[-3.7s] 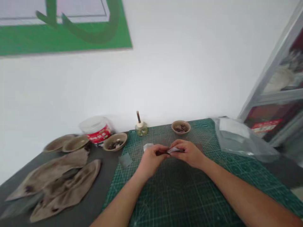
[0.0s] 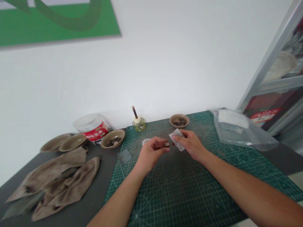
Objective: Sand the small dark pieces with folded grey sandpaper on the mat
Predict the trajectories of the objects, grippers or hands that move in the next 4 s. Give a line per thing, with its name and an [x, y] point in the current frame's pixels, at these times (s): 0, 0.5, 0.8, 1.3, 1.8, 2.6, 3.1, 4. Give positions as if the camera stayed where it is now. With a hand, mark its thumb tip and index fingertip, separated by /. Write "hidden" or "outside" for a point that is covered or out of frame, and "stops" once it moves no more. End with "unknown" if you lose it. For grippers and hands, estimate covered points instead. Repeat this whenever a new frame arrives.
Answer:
grey sandpaper piece with brown backing: [177, 139] [174, 140] [172, 142] [174, 142] [173, 144] [175, 142] [176, 139] [173, 144]
left hand: [169, 149]/[167, 143] [166, 147]/[164, 147] [166, 148]/[164, 149] [166, 147]/[163, 147] [167, 149]/[164, 151] [168, 148]/[162, 150] [166, 146]/[163, 146] [169, 150]/[167, 145]
right hand: [174, 137]/[173, 139] [169, 145]/[169, 145] [169, 145]/[168, 146] [170, 142]/[169, 144] [170, 144]/[169, 145] [171, 142]/[169, 143] [172, 140]/[173, 142] [170, 149]/[170, 149]

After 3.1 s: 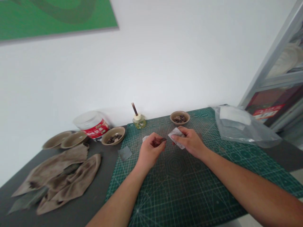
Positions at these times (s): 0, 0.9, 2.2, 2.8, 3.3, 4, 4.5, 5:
grey sandpaper piece with brown backing: [177, 137] [174, 142] [174, 151] [173, 156] stops
small dark piece: [164, 139] [165, 144] [163, 139] [168, 141] [168, 143] [168, 142] [172, 146] [174, 149]
left hand: [166, 144]/[163, 143] [169, 148]/[167, 143] [163, 140]/[162, 139] [169, 147]/[166, 142] [171, 147]/[167, 146] [169, 147]/[168, 144] [170, 154]/[172, 152] [169, 156]/[170, 150]
right hand: [173, 138]/[173, 140] [171, 146]/[171, 146] [170, 150]/[168, 142] [171, 147]/[166, 140] [171, 146]/[166, 142] [171, 146]/[170, 142] [174, 151]/[172, 148] [177, 155]/[176, 154]

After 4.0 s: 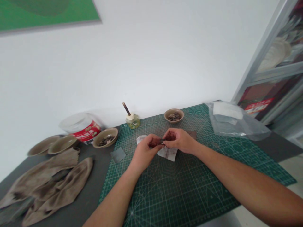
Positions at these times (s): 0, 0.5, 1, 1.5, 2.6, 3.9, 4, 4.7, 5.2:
small dark piece: [162, 141] [166, 144] [169, 147] [170, 148] [166, 148] [171, 146] [165, 146] [168, 134] [169, 142]
left hand: [163, 145]/[161, 143] [164, 153]/[167, 151] [163, 154]/[164, 149] [163, 156]/[164, 149] [163, 156]/[164, 149] [163, 157]/[163, 150] [163, 157]/[164, 149] [161, 160]/[166, 147] [163, 159]/[166, 146]
right hand: [164, 145]/[164, 141] [168, 150]/[166, 146] [171, 152]/[170, 152] [171, 154]/[171, 153] [169, 152]/[170, 151] [170, 151]/[172, 150] [168, 148]/[168, 146] [169, 137]/[168, 133] [169, 145]/[170, 141]

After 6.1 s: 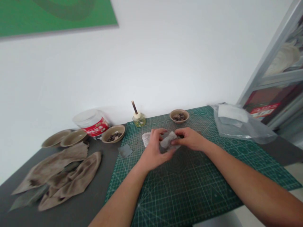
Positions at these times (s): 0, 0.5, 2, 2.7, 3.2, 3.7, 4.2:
grey sandpaper piece with brown backing: [169, 141] [170, 138] [173, 127] stops
light grey sandpaper piece: [147, 139] [150, 139] [161, 144] [163, 153] [168, 145] [171, 135] [170, 135]
small dark piece: hidden hidden [171, 131] [166, 141] [161, 135] [166, 139] [164, 140]
left hand: [171, 150]/[167, 132] [155, 137]/[156, 135] [161, 140]/[158, 129] [167, 145]/[167, 146] [162, 137]/[161, 137] [167, 142]/[163, 137] [166, 144]/[164, 139]
right hand: [172, 144]/[172, 143] [173, 143]/[174, 142] [175, 134]/[173, 128] [168, 144]/[165, 140] [167, 147]/[162, 143] [169, 138]/[168, 137] [168, 142]/[167, 142]

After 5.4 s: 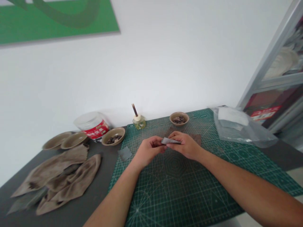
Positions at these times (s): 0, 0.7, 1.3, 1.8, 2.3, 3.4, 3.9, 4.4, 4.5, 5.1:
light grey sandpaper piece: [170, 141] [170, 142] [170, 141] [170, 142] [170, 143] [168, 141] [166, 142] [167, 141] [163, 142] [167, 141]
small dark piece: [164, 145] [164, 145] [164, 145] [164, 146] [164, 146] [162, 140] [162, 141] [163, 140] [160, 141] [161, 138]
left hand: [166, 148]/[166, 144] [167, 149]/[166, 144] [166, 149]/[167, 145] [167, 150]/[166, 146] [166, 150]/[167, 146] [165, 144]/[161, 142] [164, 145]/[161, 146] [164, 142]/[162, 144] [164, 142]/[161, 144] [163, 141]/[159, 141]
right hand: [168, 146]/[166, 146] [169, 148]/[167, 145] [170, 147]/[168, 147] [171, 148]/[168, 147] [171, 148]/[168, 148] [170, 145]/[162, 138] stops

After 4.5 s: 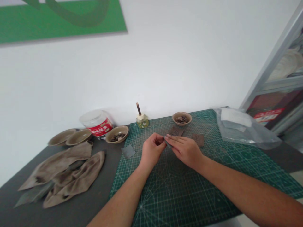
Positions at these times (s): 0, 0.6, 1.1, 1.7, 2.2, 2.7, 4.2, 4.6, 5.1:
light grey sandpaper piece: [167, 141] [171, 140] [172, 138] [167, 140] [176, 137] [165, 140] stops
left hand: [167, 141]/[164, 143] [167, 139]/[163, 140] [167, 139]/[164, 138] [166, 140]/[163, 142] [166, 139]/[165, 135] [166, 141]/[165, 141] [166, 139]/[161, 141] [164, 140]/[161, 140] [167, 141]/[163, 143]
right hand: [174, 145]/[165, 138] [174, 145]/[165, 137] [175, 141]/[168, 133] [174, 144]/[165, 137] [178, 137]/[172, 128] [174, 146]/[163, 138] stops

